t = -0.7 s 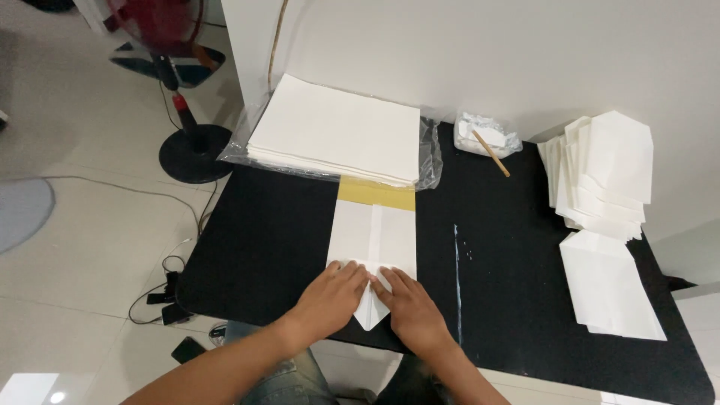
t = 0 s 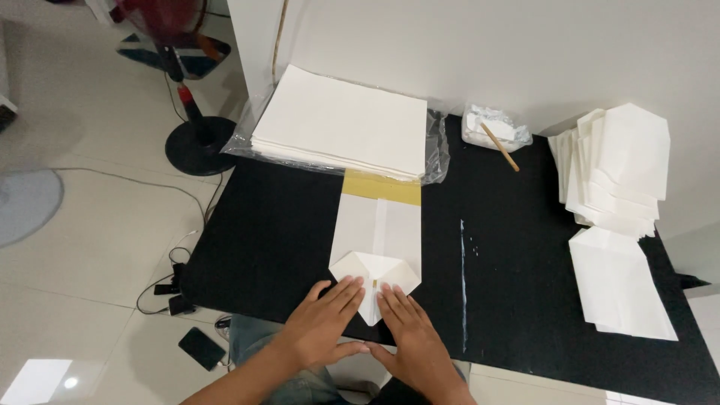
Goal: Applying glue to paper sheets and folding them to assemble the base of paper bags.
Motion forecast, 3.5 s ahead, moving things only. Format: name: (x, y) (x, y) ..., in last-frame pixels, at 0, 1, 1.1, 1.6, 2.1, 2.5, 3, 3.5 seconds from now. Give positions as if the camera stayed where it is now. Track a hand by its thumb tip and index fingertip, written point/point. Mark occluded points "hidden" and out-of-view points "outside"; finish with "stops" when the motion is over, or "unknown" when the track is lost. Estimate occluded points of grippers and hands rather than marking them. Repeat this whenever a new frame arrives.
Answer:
left hand: (369, 348)/(364, 290) (350, 297)/(362, 283) (350, 294)/(366, 285) (356, 305)/(362, 285) (355, 305)/(361, 297) (362, 297)/(367, 294) (369, 280)/(363, 285) (373, 283)/(361, 279)
right hand: (366, 345)/(376, 294) (393, 314)/(383, 293) (387, 315)/(382, 295) (395, 309)/(380, 287) (389, 319)/(377, 299) (388, 309)/(384, 293) (383, 290)/(399, 266) (381, 285)/(400, 270)

